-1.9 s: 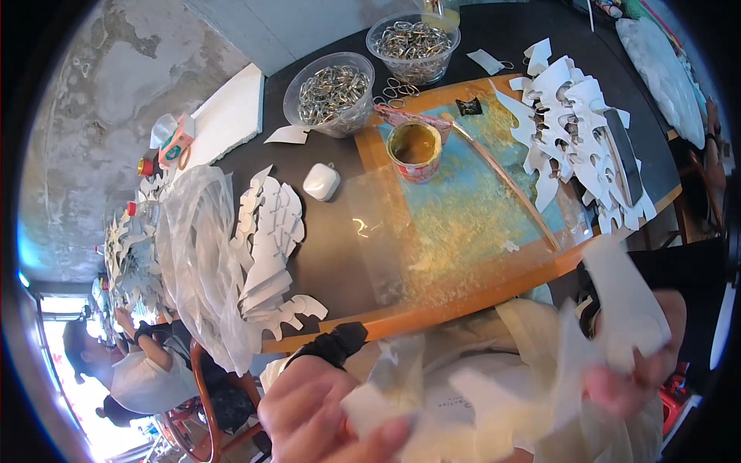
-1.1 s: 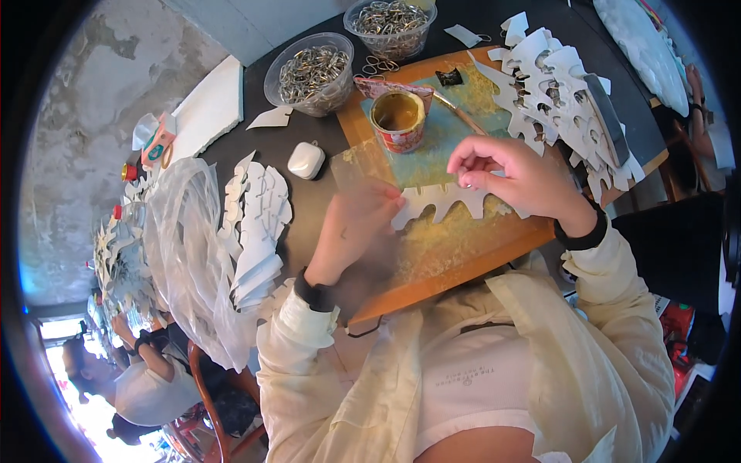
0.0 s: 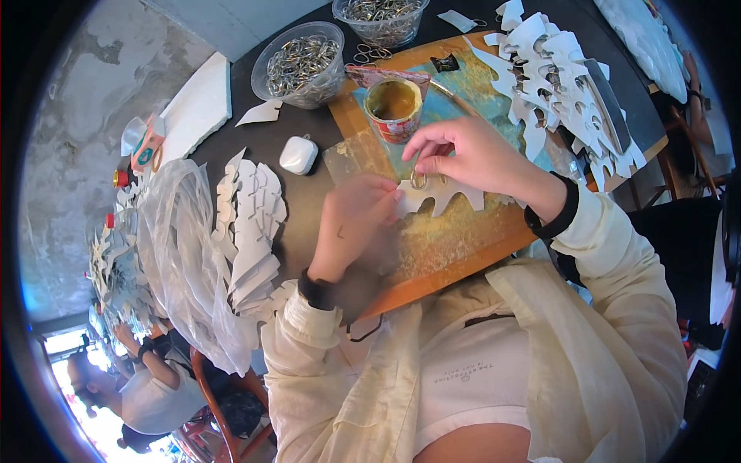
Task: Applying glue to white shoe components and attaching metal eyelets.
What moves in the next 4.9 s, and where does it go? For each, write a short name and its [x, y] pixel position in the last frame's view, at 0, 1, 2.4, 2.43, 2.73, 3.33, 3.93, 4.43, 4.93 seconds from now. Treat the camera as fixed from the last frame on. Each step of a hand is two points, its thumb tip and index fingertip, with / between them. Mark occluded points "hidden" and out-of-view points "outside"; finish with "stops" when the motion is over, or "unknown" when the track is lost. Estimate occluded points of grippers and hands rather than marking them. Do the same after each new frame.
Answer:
white scalloped shoe strip: [455, 191] [452, 192] [462, 184] [463, 184] [463, 200] [482, 217] [465, 175] [451, 207] [451, 219]
metal eyelet ring: [419, 178] [417, 183] [407, 175] [407, 177] [401, 193] [430, 233] [425, 228] [433, 253] [436, 254]
left hand: [398, 196]/[393, 191] [394, 196]/[389, 193] [380, 190]/[376, 183] [379, 194]/[374, 186] [369, 217]/[361, 206] [394, 253]/[384, 240] [406, 253]/[390, 248] [418, 257]/[403, 248] [396, 267]/[393, 268]
right hand: [420, 169]/[412, 164] [421, 173]/[415, 168] [481, 179]/[486, 166] [482, 176]/[488, 161] [497, 188]/[513, 157] [512, 216]/[520, 176] [439, 238]/[439, 221] [450, 251]/[450, 242] [476, 250]/[456, 246]

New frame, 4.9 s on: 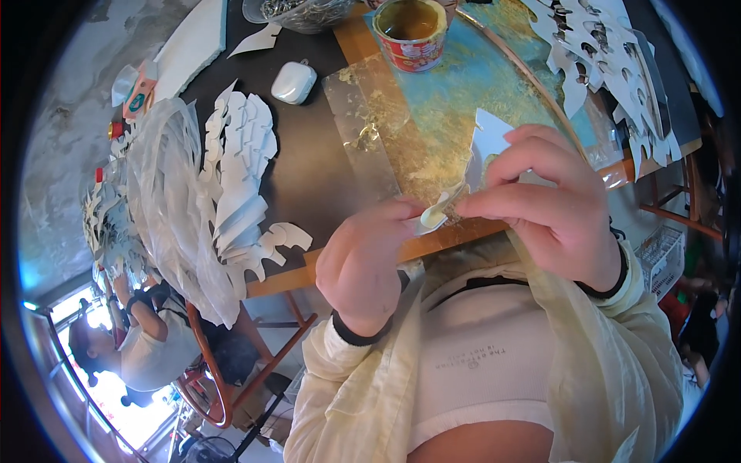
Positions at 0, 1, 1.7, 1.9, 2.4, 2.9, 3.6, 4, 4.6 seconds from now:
white scalloped shoe strip: [475, 168] [491, 216] [460, 225] [455, 220] [448, 217] [452, 216] [453, 118] [457, 105] [435, 134]
metal eyelet ring: [452, 208] [522, 278] [473, 214] [469, 207] [461, 192] [449, 193] hidden hidden [456, 175]
left hand: [399, 219]/[396, 221] [426, 263]/[431, 262] [437, 227]/[418, 218] [439, 222]/[423, 215] [433, 213]/[422, 211] [436, 212]/[424, 212] [431, 194]/[410, 194] [393, 186]/[398, 172] [441, 157]/[444, 174]
right hand: [501, 210]/[479, 202] [512, 281]/[520, 267] [482, 206]/[476, 191] [477, 197]/[470, 182] [462, 184]/[467, 163] [468, 201]/[462, 182] [452, 187]/[440, 171] [454, 193]/[458, 188] [479, 183]/[485, 184]

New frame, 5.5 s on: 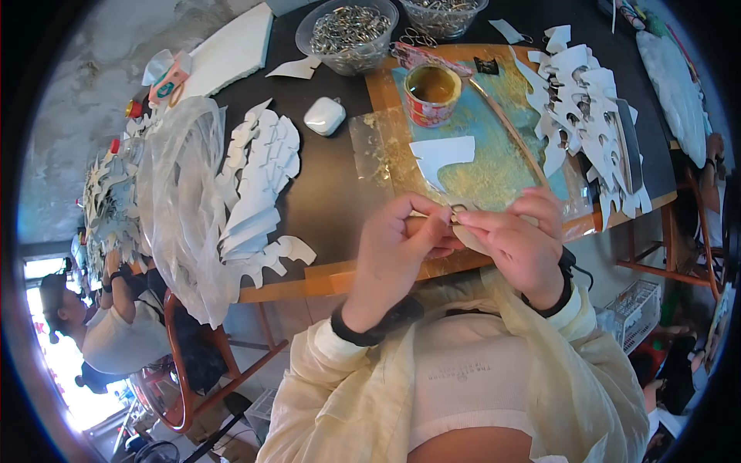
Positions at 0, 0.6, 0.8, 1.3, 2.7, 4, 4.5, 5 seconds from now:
metal eyelet ring: [457, 214] [465, 211] [471, 212] [476, 204] [462, 200] [452, 190] [446, 196] [456, 189]
left hand: [440, 210]/[442, 218] [450, 204]/[444, 213] [457, 207]/[450, 216] [461, 199]/[453, 210] [458, 212]/[442, 206] [441, 200]/[429, 202] [449, 203]/[436, 204] [447, 201]/[448, 190]
right hand: [474, 240]/[479, 237] [477, 228]/[487, 210] [479, 229]/[485, 205] [495, 227]/[483, 220] [481, 204]/[488, 185] [466, 191]/[474, 177] [470, 196]/[464, 182] [474, 188]/[476, 178]

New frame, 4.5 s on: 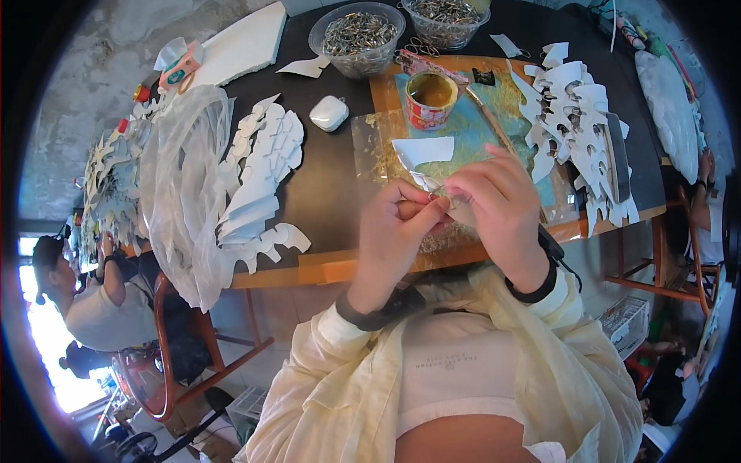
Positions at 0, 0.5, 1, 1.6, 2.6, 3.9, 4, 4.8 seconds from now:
white scalloped shoe strip: [419, 162] [420, 169] [441, 158] [455, 176] [461, 176] [481, 184] [483, 179] [463, 163]
left hand: [441, 202]/[429, 202] [439, 200]/[441, 191] [443, 198]/[448, 185] [443, 189]/[445, 185] [446, 194]/[445, 195] [471, 192]/[464, 195] [472, 189]/[465, 191] [451, 188]/[447, 186]
right hand: [461, 196]/[455, 182] [465, 188]/[467, 178] [465, 195]/[466, 181] [460, 182]/[480, 153] [460, 204]/[457, 191] [461, 228]/[457, 220] [461, 227]/[457, 216] [471, 201]/[470, 184]

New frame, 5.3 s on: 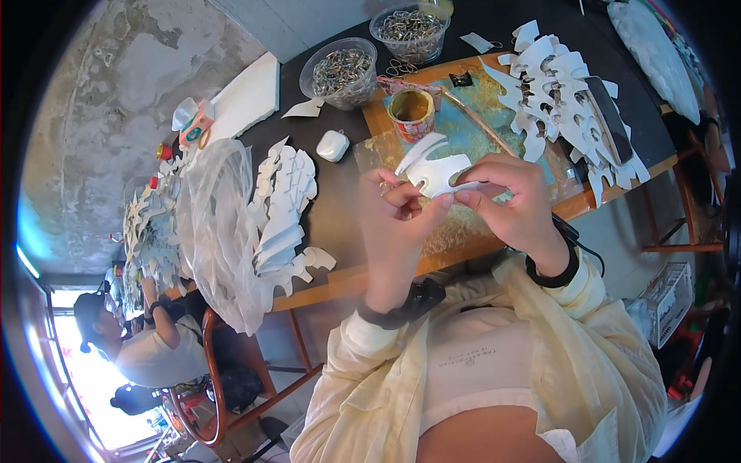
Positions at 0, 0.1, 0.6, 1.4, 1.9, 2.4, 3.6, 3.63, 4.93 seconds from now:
white scalloped shoe strip: [434, 172] [433, 173] [441, 175] [448, 173] [450, 191] [455, 226] [434, 207] [436, 207] [450, 208]
metal eyelet ring: hidden hidden hidden [445, 206] hidden hidden hidden hidden [420, 193]
left hand: [441, 195]/[400, 181] [443, 195]/[399, 183] [443, 196]/[410, 181] [453, 210]/[436, 201] [440, 224]/[418, 204] [439, 238]/[424, 178] [435, 205]/[410, 181] [436, 203]/[413, 178] [428, 210]/[423, 205]
right hand: [461, 196]/[461, 183] [462, 198]/[463, 185] [454, 204]/[451, 192] [461, 207]/[462, 192] [495, 186]/[486, 181] [479, 228]/[481, 208] [444, 204]/[442, 193] [444, 201]/[442, 190] [483, 214]/[487, 194]

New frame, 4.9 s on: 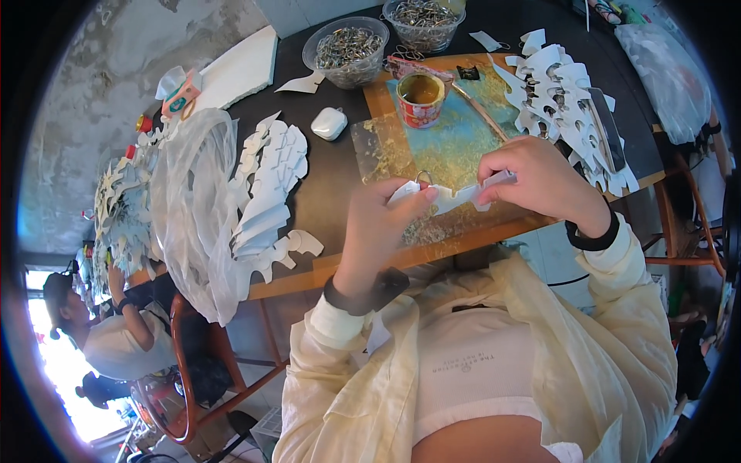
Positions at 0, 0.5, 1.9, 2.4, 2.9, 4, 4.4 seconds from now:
white scalloped shoe strip: [454, 197] [457, 202] [448, 199] [453, 201] [436, 188] [449, 193] [435, 186]
metal eyelet ring: [424, 178] hidden [431, 174] [435, 164] [415, 163] [427, 173] [424, 163]
left hand: [432, 196]/[424, 191] [439, 196]/[432, 192] [419, 162]/[388, 141] [442, 173]/[402, 139] [416, 172]/[401, 159] [447, 193]/[406, 157] [420, 167]/[417, 174]
right hand: [487, 205]/[492, 186] [431, 177]/[441, 171] [437, 171]/[448, 176] [440, 165]/[453, 170] [469, 192]/[464, 173] [434, 172]/[445, 173] [431, 162]/[438, 163]

